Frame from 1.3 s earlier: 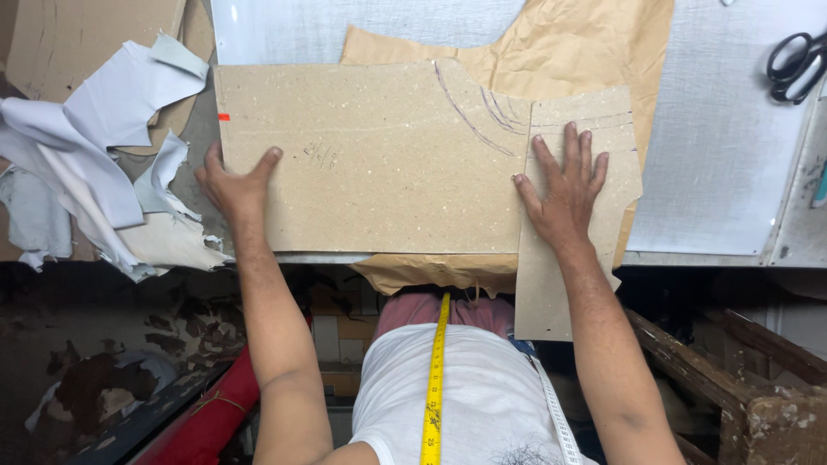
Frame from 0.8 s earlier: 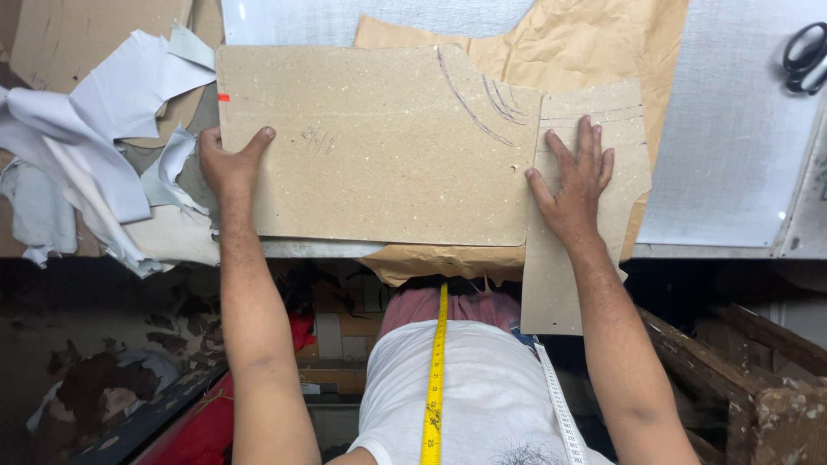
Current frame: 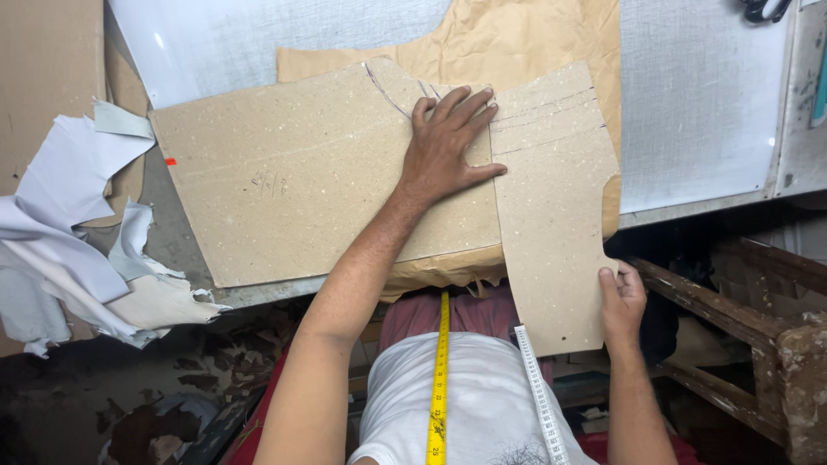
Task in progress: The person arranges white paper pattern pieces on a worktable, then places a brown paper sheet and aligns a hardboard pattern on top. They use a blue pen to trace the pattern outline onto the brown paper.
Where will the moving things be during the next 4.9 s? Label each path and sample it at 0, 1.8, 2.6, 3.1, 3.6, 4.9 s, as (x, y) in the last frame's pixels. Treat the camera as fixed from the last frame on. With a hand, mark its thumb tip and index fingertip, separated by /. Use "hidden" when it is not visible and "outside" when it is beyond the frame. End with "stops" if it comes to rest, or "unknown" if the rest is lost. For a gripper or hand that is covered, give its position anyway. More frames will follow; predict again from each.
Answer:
small cardboard yoke pattern: (553, 213) (523, 198) (521, 213) (522, 205) (530, 209) (567, 188)
left hand: (504, 177)/(493, 109) (482, 144)/(464, 98) (481, 170)/(461, 116) (481, 173)/(459, 124) (484, 194)/(462, 155) (549, 302)/(540, 258)
right hand: (601, 269)/(603, 259) (565, 251)/(562, 234) (569, 266)/(567, 251) (576, 261)/(573, 244) (593, 254)/(589, 237) outside

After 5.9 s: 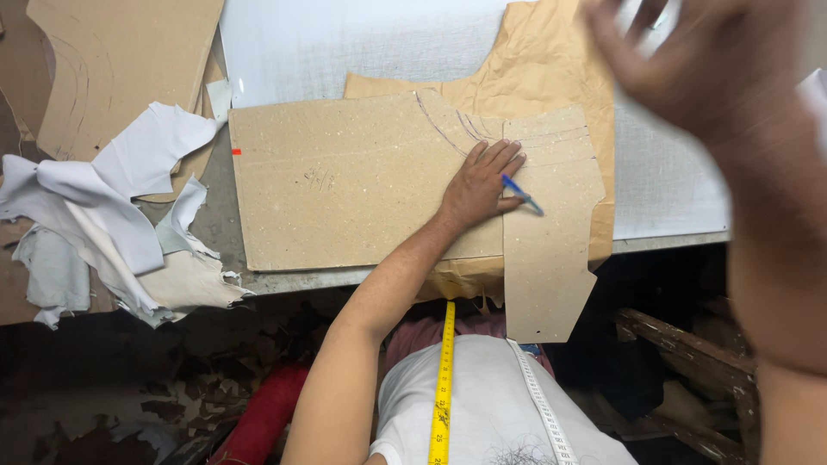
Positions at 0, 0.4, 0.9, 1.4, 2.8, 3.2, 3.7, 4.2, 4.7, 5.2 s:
blue ballpoint pen: (522, 195) (613, 210) (628, 226) (648, 192) (514, 128) (455, 72) (401, 32) (445, 42) (443, 71) (511, 83)
left hand: (530, 199)/(522, 153) (523, 197)/(512, 154) (525, 198)/(509, 154) (522, 195)/(507, 152) (506, 197)/(503, 150) stops
right hand: (588, 43)/(588, 11) (550, 214)/(548, 194) (641, 191)/(648, 182) (641, 167)/(643, 148) (523, 119)/(517, 85) (478, 41)/(446, 59) (400, 37)/(396, 33) (445, 50)/(443, 47) (438, 78)/(438, 68) (507, 92)/(502, 87)

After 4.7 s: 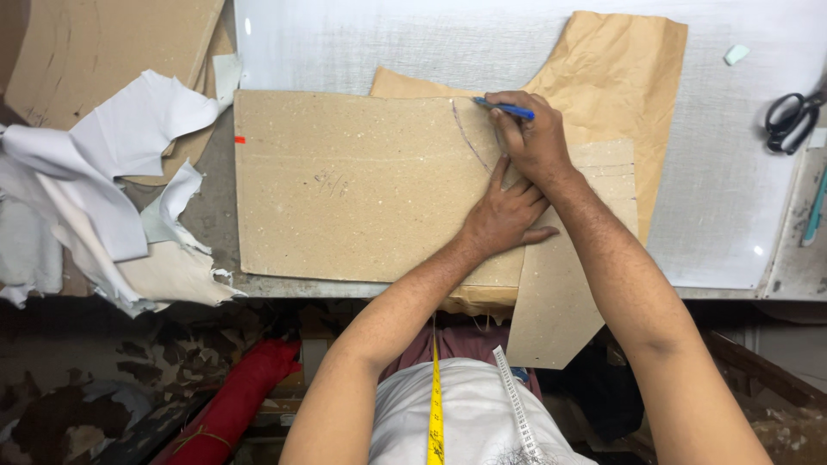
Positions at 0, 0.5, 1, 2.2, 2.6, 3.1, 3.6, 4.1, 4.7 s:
blue ballpoint pen: (504, 107) (577, 125) (573, 131) (647, 177) (696, 245) (671, 197) (669, 198) (668, 210) (525, 109)
right hand: (492, 111)/(491, 100) (566, 130)/(560, 124) (564, 139)/(559, 134) (636, 176)/(636, 166) (680, 238)/(684, 231) (655, 190)/(656, 184) (653, 189)/(655, 184) (652, 199)/(655, 195) (502, 113)/(504, 102)

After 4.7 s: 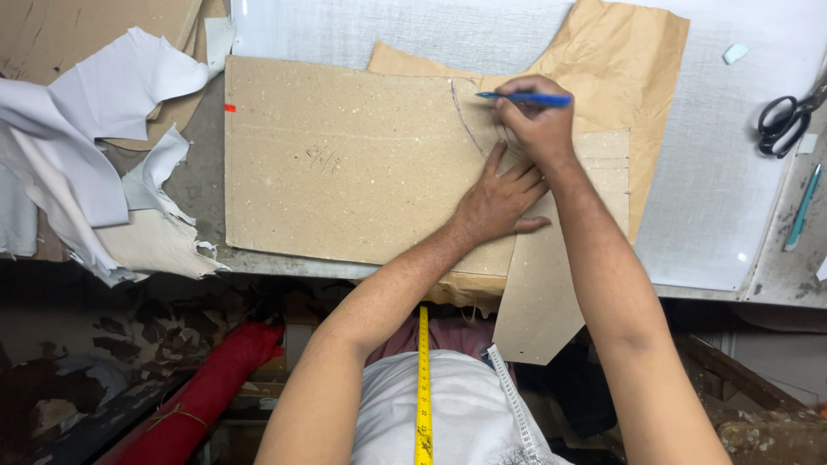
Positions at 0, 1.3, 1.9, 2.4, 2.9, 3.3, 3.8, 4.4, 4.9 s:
blue ballpoint pen: (525, 97) (497, 58) (583, 102) (542, 119) (534, 119) (547, 110) (612, 86) (659, 164) (656, 160)
left hand: (547, 225)/(550, 172) (547, 222)/(548, 176) (544, 221)/(540, 179) (543, 227)/(539, 181) (541, 229)/(538, 184) (542, 231)/(538, 186) (549, 228)/(542, 184) stops
right hand: (500, 100)/(503, 88) (475, 67)/(473, 61) (553, 100)/(555, 91) (521, 122)/(519, 114) (512, 120)/(512, 112) (525, 110)/(526, 102) (588, 87)/(590, 81) (641, 155)/(644, 150) (636, 150)/(639, 147)

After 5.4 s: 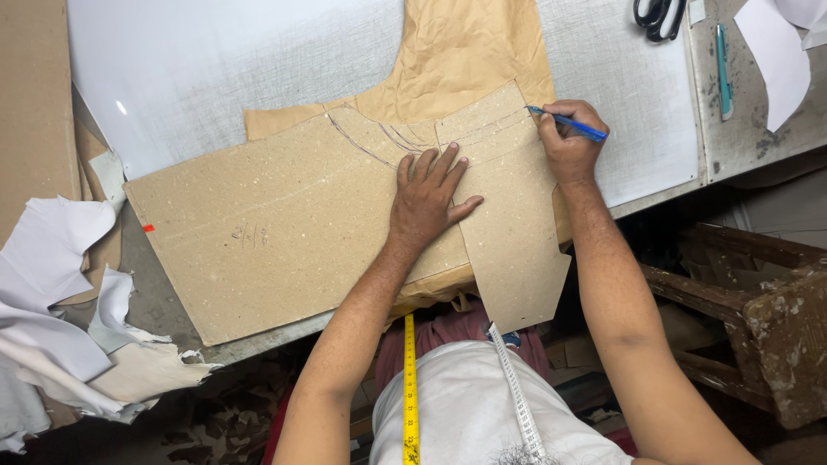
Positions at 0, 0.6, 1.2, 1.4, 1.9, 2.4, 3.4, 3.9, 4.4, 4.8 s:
blue ballpoint pen: (567, 123) (552, 133) (512, 92) (521, 88) (505, 101) (499, 95) (595, 58) (459, 97) (446, 94) (444, 97)
right hand: (549, 114)/(549, 111) (533, 125)/(532, 119) (485, 92)/(484, 88) (496, 91)/(496, 83) (485, 106)/(482, 100) (481, 100)/(478, 94) (578, 58)/(576, 46) (444, 105)/(440, 99) (432, 102)/(429, 96) (429, 105)/(426, 98)

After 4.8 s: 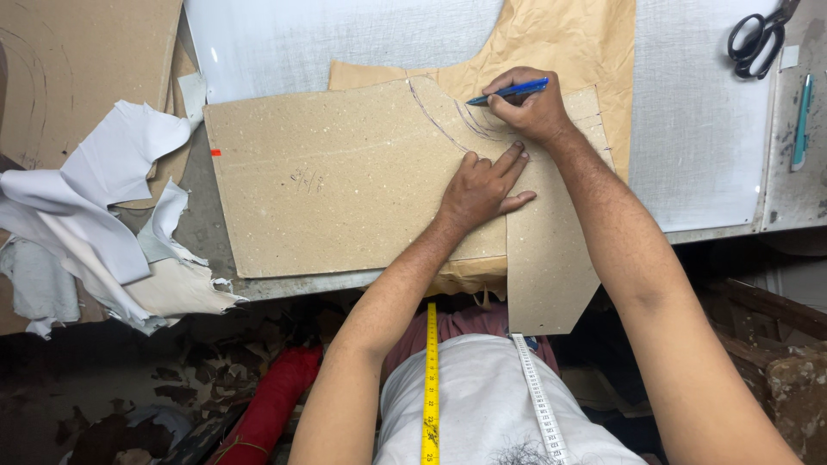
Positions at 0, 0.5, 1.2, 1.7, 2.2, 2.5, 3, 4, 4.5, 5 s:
blue ballpoint pen: (508, 93) (507, 90) (664, 223) (627, 301) (648, 293) (691, 241) (659, 145) (647, 121) stops
right hand: (491, 100)/(489, 94) (490, 98)/(489, 93) (651, 212)/(641, 203) (601, 288)/(599, 285) (620, 283)/(621, 276) (721, 230)/(679, 220) (640, 138)/(642, 125) (626, 115)/(627, 109) stops

